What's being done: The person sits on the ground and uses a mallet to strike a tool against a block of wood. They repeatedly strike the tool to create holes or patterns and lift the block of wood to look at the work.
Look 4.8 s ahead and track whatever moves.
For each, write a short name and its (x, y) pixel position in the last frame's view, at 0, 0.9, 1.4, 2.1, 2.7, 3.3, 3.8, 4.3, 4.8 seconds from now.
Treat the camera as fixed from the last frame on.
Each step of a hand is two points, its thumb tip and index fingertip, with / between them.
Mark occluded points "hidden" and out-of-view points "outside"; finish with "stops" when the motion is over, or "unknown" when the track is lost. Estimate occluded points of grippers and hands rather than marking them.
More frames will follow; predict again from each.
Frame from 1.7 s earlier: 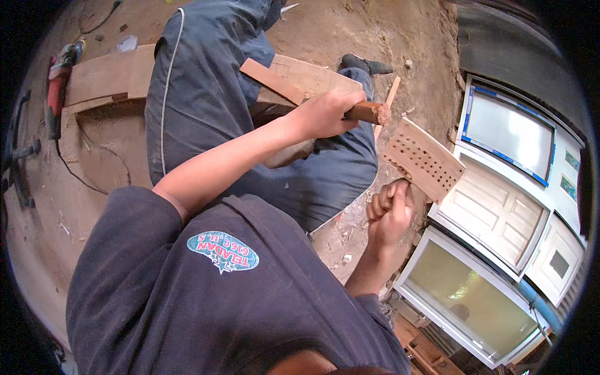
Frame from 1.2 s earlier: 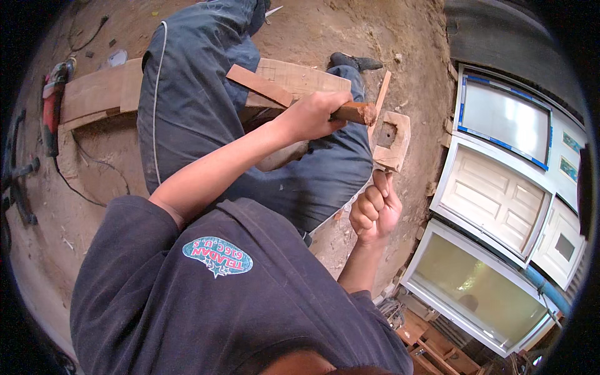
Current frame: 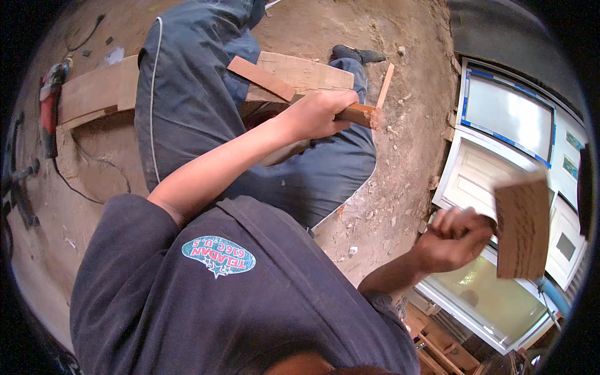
wooden mallet with holes in its head: (521, 228) (511, 268) (485, 217) (341, 133) (327, 128) stops
chisel with wooden handle: (347, 112) (346, 107) (347, 109) (304, 69) (302, 48) (282, 50) (297, 56) (302, 53) (311, 59)
short thin wooden strip: (262, 79) (262, 79) (262, 79) (262, 79) (262, 79) (276, 67) stops
left hand: (348, 122)/(350, 106) (350, 119)/(356, 101) (347, 120)/(352, 104) (321, 80)/(319, 69) (319, 51)/(316, 45) (299, 48)/(294, 36) (315, 60)/(312, 52) (319, 57)/(315, 50) (326, 65)/(322, 61)
right hand: (476, 224)/(454, 223) (486, 242)/(462, 235) (442, 206)/(429, 210) (334, 149)/(325, 161) (318, 144)/(310, 156) unknown

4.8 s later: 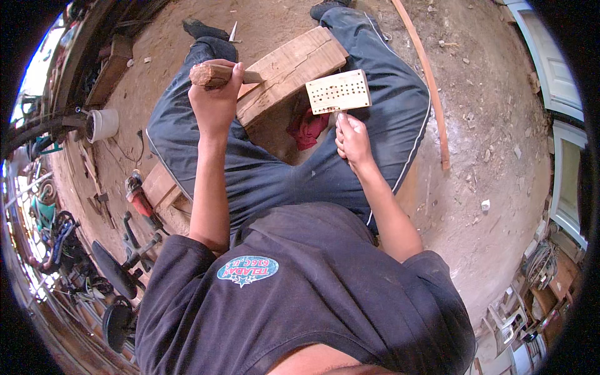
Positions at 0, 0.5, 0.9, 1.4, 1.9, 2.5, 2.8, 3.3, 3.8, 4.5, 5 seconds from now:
wooden mallet with holes in its head: (337, 92) (338, 91) (339, 92) (338, 92) (339, 89) (341, 84) (334, 105) (371, 98) hidden (439, 88) hidden
chisel with wooden handle: (223, 76) (227, 92) (219, 93) (216, 94) (230, 102) (251, 110) (266, 101) (272, 91) (277, 94) (270, 87) (275, 84)
short thin wooden strip: (244, 91) (246, 99) (234, 104) stops
left hand: (240, 66)/(235, 66) (245, 84)/(238, 83) (234, 83)/(227, 82) (229, 84)/(224, 82) (250, 94)/(242, 94) (263, 94)/(256, 93) (280, 96)/(267, 88) (286, 93)/(270, 85) (290, 96)/(272, 89) (284, 88)/(266, 80) (287, 88)/(269, 80)

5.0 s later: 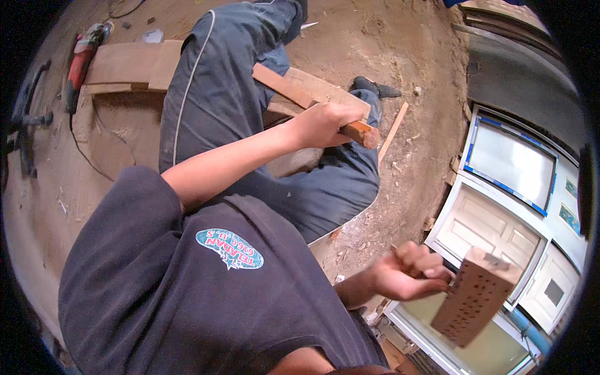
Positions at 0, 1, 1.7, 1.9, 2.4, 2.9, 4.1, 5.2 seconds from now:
wooden mallet with holes in its head: (476, 296) (415, 192) (404, 180) (490, 276) (439, 243) (435, 197) (501, 263) (357, 130)
chisel with wooden handle: (350, 128) (353, 123) (356, 123) (352, 127) (353, 128) (354, 127) (351, 131) (355, 108)
left hand: (351, 137)/(352, 123) (356, 133)/(356, 118) (356, 136)/(359, 120) (351, 138)/(355, 121) (356, 136)/(356, 122) (354, 139)/(355, 122) (352, 142)/(354, 126) (364, 122)/(364, 108)
right hand: (439, 268)/(411, 261) (399, 215)/(394, 215) (402, 215)/(387, 220) (438, 255)/(419, 252) (437, 263)/(415, 261) (419, 225)/(408, 229) (451, 245)/(435, 249) (341, 141)/(334, 149)

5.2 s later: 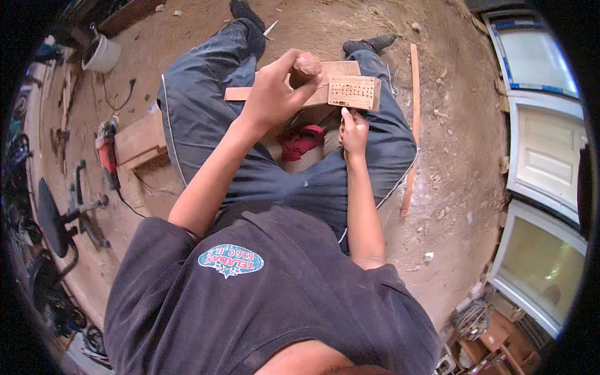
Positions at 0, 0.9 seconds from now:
chisel with wooden handle: (301, 73) (263, 50)
left hand: (319, 79)/(311, 68) (259, 14)/(260, 18)

